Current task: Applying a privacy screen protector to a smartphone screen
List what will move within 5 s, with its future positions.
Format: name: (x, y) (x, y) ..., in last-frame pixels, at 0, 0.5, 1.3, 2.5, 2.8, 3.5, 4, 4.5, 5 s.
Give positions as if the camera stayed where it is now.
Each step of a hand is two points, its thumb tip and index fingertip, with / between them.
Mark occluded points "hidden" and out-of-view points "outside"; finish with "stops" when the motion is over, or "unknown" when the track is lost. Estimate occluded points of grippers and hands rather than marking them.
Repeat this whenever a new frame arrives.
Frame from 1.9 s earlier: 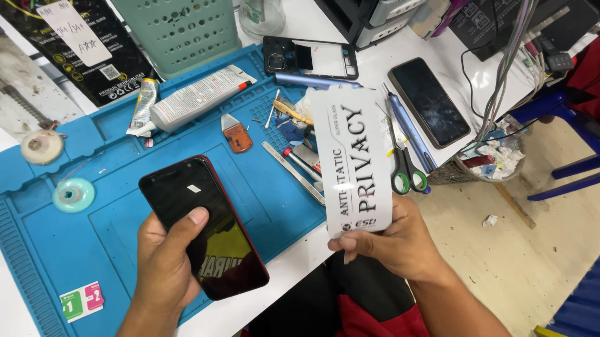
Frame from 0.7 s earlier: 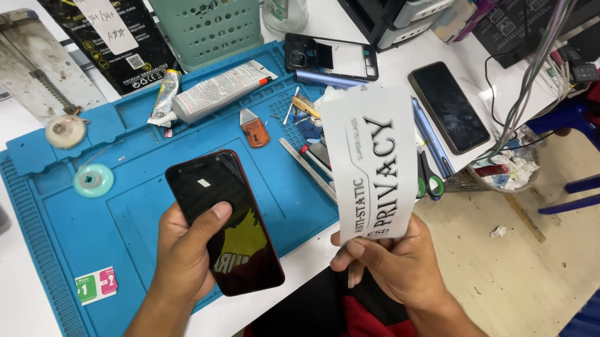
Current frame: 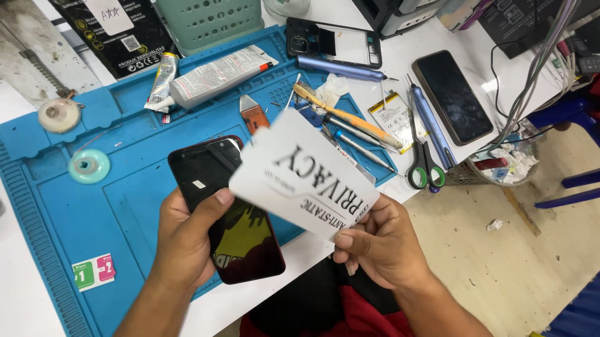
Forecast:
red-edged black smartphone: (227, 210) (243, 228) (240, 226) (175, 192) (168, 201) (174, 206) (196, 207) (194, 208) (199, 210)
white privacy screen protector sheet: (305, 178) (305, 161) (282, 168) (321, 71) (264, 11) (269, 25) (270, 34) (261, 33) (266, 26)
left hand: (228, 193)/(230, 172) (243, 215)/(253, 199) (244, 213)/(254, 191) (185, 176)/(178, 197) (184, 183)/(177, 197) (170, 178)/(188, 162) (187, 175)/(203, 155) (187, 178)/(205, 163) (190, 180)/(211, 162)
right hand: (338, 235)/(341, 213) (336, 220)/(332, 188) (331, 248)/(309, 204) (294, 161)/(298, 126) (226, 127)/(220, 120) (199, 124)/(229, 86) (201, 131)/(220, 126) (211, 144)/(225, 131) (209, 135)/(229, 105)

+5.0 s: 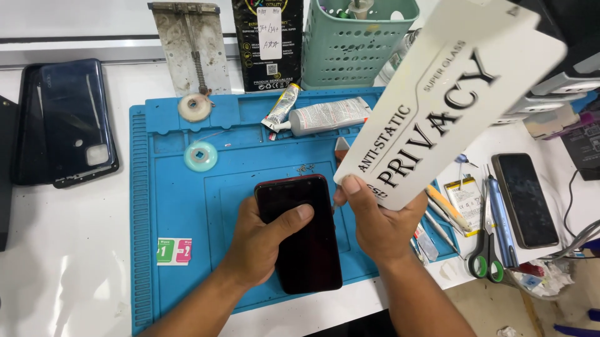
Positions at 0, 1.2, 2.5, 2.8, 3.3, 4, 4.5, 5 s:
red-edged black smartphone: (302, 234) (303, 230) (304, 231) (301, 230) (287, 233) (286, 232) (284, 231) (297, 235)
white privacy screen protector sheet: (436, 112) (433, 124) (409, 170) (416, 168) (421, 253) (385, 268) (364, 273) (446, 172)
left hand: (309, 207)/(320, 194) (312, 209)/(316, 205) (312, 215)/(309, 233) (309, 217)/(314, 222) (303, 232)/(295, 201) (301, 230)/(298, 200) (304, 232)/(302, 204) (302, 224)/(306, 215)
right hand: (347, 178)/(364, 156) (339, 180)/(355, 155) (336, 186)/(358, 170) (330, 190)/(364, 173) (328, 203)/(324, 191) (336, 216)/(340, 204) (322, 216)/(345, 203) (335, 199)/(362, 174)

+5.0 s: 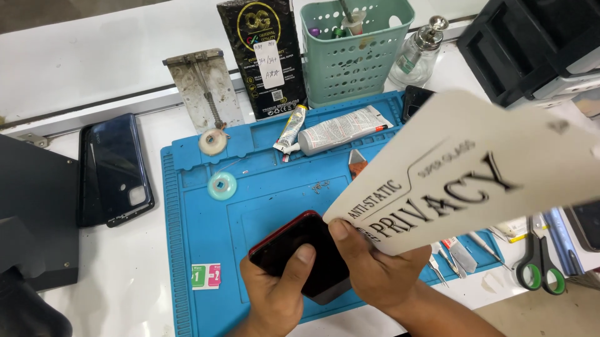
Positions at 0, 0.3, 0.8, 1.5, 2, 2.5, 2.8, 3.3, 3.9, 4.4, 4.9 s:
red-edged black smartphone: (306, 257) (313, 260) (320, 270) (317, 269) (309, 263) (291, 258) (291, 257) (292, 258) (292, 258) (292, 258) (286, 260)
white privacy screen protector sheet: (450, 183) (414, 142) (450, 150) (468, 181) (458, 161) (444, 169) (436, 168) (433, 195) (429, 232) (427, 234) (361, 277)
left hand: (307, 247)/(314, 236) (307, 242)/(314, 229) (315, 249)/(332, 238) (318, 249)/(331, 235) (316, 240)/(325, 226) (303, 238)/(314, 226) (303, 237)/(311, 231) (305, 238)/(302, 244) (305, 237)/(301, 247) (305, 236)/(301, 246) (306, 240)/(315, 222)
right hand: (338, 220)/(362, 193) (347, 217)/(357, 200) (352, 225)/(403, 181) (354, 221)/(385, 204) (354, 212)/(362, 209) (343, 208)/(345, 218) (342, 210)/(352, 204) (344, 212)/(361, 211) (338, 215)/(367, 204) (338, 216)/(357, 205) (358, 242)/(349, 215)

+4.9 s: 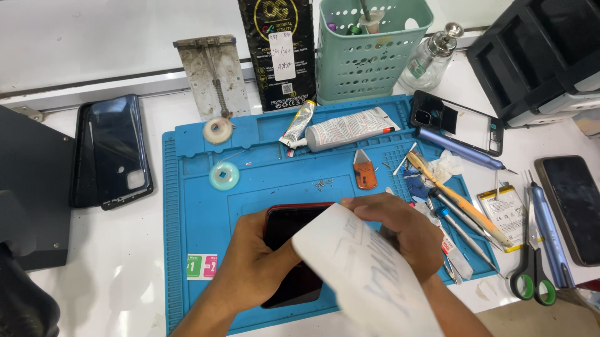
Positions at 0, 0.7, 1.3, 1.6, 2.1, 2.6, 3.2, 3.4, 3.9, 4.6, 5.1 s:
red-edged black smartphone: (292, 255) (300, 254) (305, 264) (304, 262) stops
white privacy screen protector sheet: (370, 276) (393, 224) (421, 132) (434, 131) (440, 129) (455, 142) (435, 147) (436, 142) (436, 155) (425, 163) (425, 164)
left hand: (315, 236)/(324, 218) (315, 233)/(318, 235) (319, 248)/(327, 246) (319, 244)/(336, 237) (320, 240)/(337, 225) (317, 237)/(330, 224) (315, 227)/(322, 218) stops
right hand: (370, 241)/(360, 213) (353, 208)/(360, 215) (370, 215)/(377, 167) (367, 218)/(376, 176) (363, 216)/(367, 191) (358, 209)/(359, 199) (355, 202)/(361, 198) (348, 206)/(366, 191) (349, 204)/(362, 196) (349, 204)/(365, 189) (350, 204)/(361, 193)

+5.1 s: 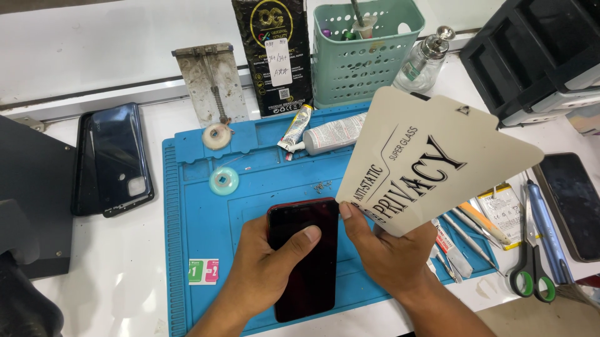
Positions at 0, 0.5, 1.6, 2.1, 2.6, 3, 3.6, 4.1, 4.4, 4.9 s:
red-edged black smartphone: (304, 258) (303, 258) (307, 258) (296, 318) (313, 269) (311, 263) (309, 256) (308, 252) (305, 251) (311, 250)
white privacy screen protector sheet: (419, 164) (404, 178) (391, 218) (315, 256) (335, 231) (340, 223) (428, 150) (482, 181) (489, 226) (437, 160)
left hand: (314, 227)/(321, 218) (314, 227)/(321, 217) (315, 226)/(321, 221) (318, 227)/(324, 218) (318, 229)/(325, 219) (318, 226)/(324, 216) (316, 227)/(322, 219) (320, 250)/(322, 226) (321, 254)/(318, 229) (313, 232)/(319, 225)
right hand: (347, 205)/(358, 193) (344, 207)/(359, 189) (343, 202)/(350, 194) (336, 218)/(350, 205) (339, 221)/(352, 203) (338, 216)/(353, 201) (345, 200)/(354, 195) (354, 222)/(364, 209) (355, 228)/(363, 225) (338, 204)/(352, 192)

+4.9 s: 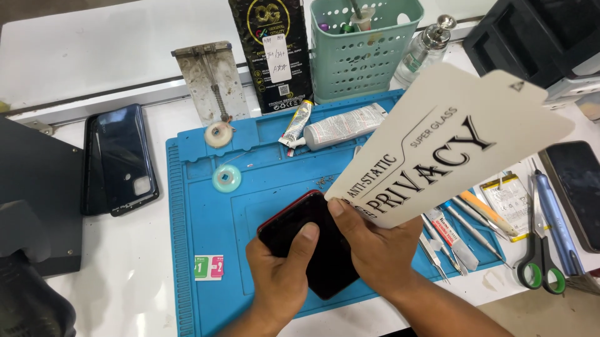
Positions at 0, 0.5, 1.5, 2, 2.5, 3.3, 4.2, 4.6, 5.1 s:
white privacy screen protector sheet: (434, 152) (430, 160) (377, 223) (374, 218) (377, 213) (371, 232) (458, 167) (445, 156) (440, 181)
left hand: (312, 227)/(319, 220) (313, 227)/(320, 233) (312, 229)/(316, 242) (312, 229)/(315, 244) (312, 228)/(318, 241) (313, 231)/(318, 243) (317, 235)/(323, 228) (316, 235)/(324, 229) (317, 235)/(323, 224)
right hand: (336, 198)/(350, 186) (335, 197)/(358, 182) (331, 203)/(343, 197) (329, 201)/(339, 193) (328, 203)/(342, 192) (329, 205)/(341, 204) (344, 210)/(381, 167) (343, 209)/(362, 183) (340, 209)/(354, 195)

